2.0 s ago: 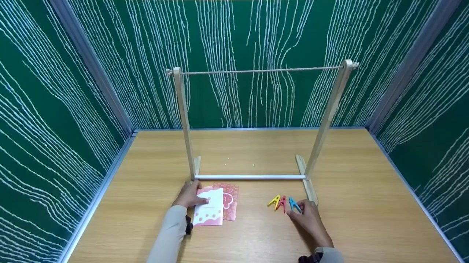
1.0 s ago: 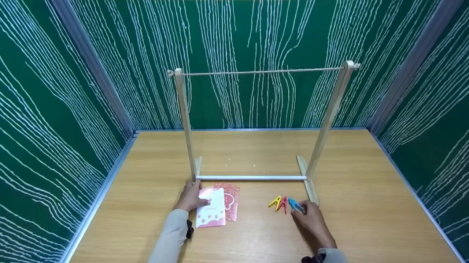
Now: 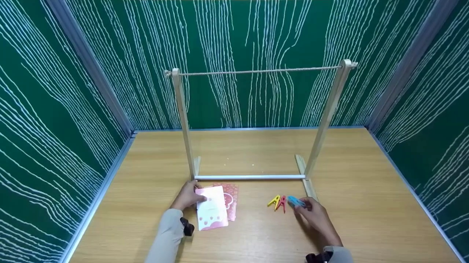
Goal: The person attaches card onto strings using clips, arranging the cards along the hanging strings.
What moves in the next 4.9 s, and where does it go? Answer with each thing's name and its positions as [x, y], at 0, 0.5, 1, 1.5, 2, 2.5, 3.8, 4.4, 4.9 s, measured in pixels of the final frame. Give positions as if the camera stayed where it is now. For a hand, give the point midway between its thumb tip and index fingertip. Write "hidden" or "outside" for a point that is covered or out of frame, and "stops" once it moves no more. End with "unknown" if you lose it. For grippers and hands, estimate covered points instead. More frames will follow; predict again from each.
white and pink strawberry card: [211, 207] [223, 199] [241, 185] [255, 171] [267, 157] [274, 142] [292, 107] [297, 98] [297, 96]
blue clothespin: [295, 202] [298, 194] [298, 184] [299, 167] [300, 147] [301, 127] [320, 77] [322, 67] [317, 69]
left hand: [214, 192] [222, 180] [240, 168] [254, 154] [266, 141] [274, 124] [290, 88] [295, 79] [297, 78]
right hand: [307, 202] [311, 187] [310, 175] [311, 161] [314, 142] [317, 122] [341, 73] [342, 61] [337, 61]

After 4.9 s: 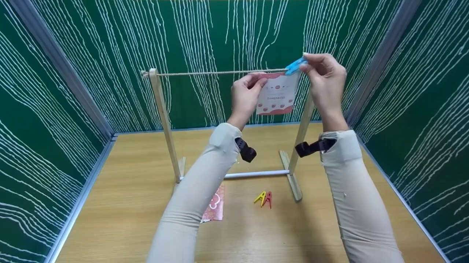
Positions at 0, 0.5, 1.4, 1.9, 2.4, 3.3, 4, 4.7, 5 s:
left hand: [276, 75] [277, 78] [278, 80] [273, 78] [261, 90] [236, 140] [221, 166] [210, 182] [209, 186]
right hand: [313, 58] [306, 62] [301, 64] [303, 63] [306, 71] [291, 125] [287, 156] [282, 179] [282, 187]

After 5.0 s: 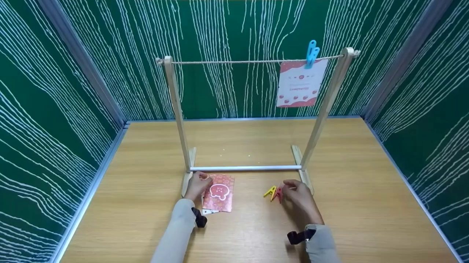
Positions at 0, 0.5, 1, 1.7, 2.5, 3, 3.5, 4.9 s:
red bear card: [218, 192] [218, 192] [218, 193] [219, 193] [217, 194] [217, 193] [217, 193] [232, 182]
red clothespin: [278, 194] [278, 193] [279, 194] [279, 193] [279, 193] [279, 192] [279, 191] [281, 180]
left hand: [219, 177] [219, 180] [220, 181] [222, 183] [221, 183] [223, 188] [221, 185] [233, 168]
right hand: [292, 183] [288, 193] [285, 192] [286, 192] [286, 193] [286, 194] [288, 192] [293, 172]

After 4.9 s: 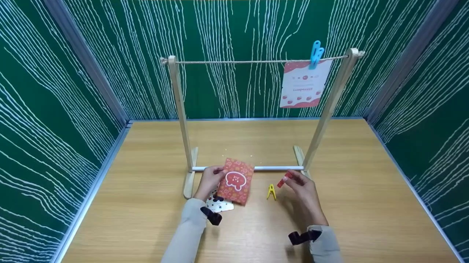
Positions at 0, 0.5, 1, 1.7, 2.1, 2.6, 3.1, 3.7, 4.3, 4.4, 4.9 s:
red bear card: [235, 181] [242, 165] [248, 144] [254, 124] [257, 111] [260, 98] [260, 91] stops
red clothespin: [284, 180] [281, 164] [277, 146] [277, 122] [280, 104] [284, 83] [284, 69] [282, 61] [276, 60] [276, 61] [272, 66]
left hand: [235, 168] [240, 155] [244, 135] [249, 115] [251, 103] [253, 89] [253, 83] [254, 78] [255, 78] [255, 79] [255, 83]
right hand: [295, 173] [293, 158] [290, 141] [292, 116] [295, 101] [301, 79] [302, 64] [301, 54] [291, 52] [289, 53] [283, 57]

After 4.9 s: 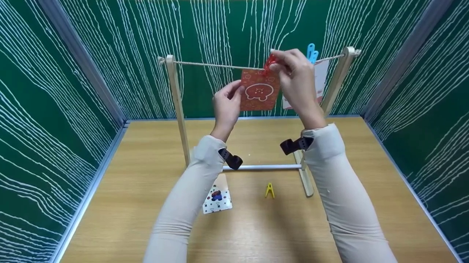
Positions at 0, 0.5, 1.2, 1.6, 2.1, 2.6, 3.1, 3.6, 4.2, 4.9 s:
left hand: [253, 82] [254, 85] [253, 90] [246, 102] [235, 126] [229, 152] [222, 171] [216, 176] [215, 180] [216, 184]
right hand: [281, 56] [280, 57] [286, 60] [291, 71] [288, 106] [285, 138] [287, 162] [286, 178] [281, 189] [278, 192]

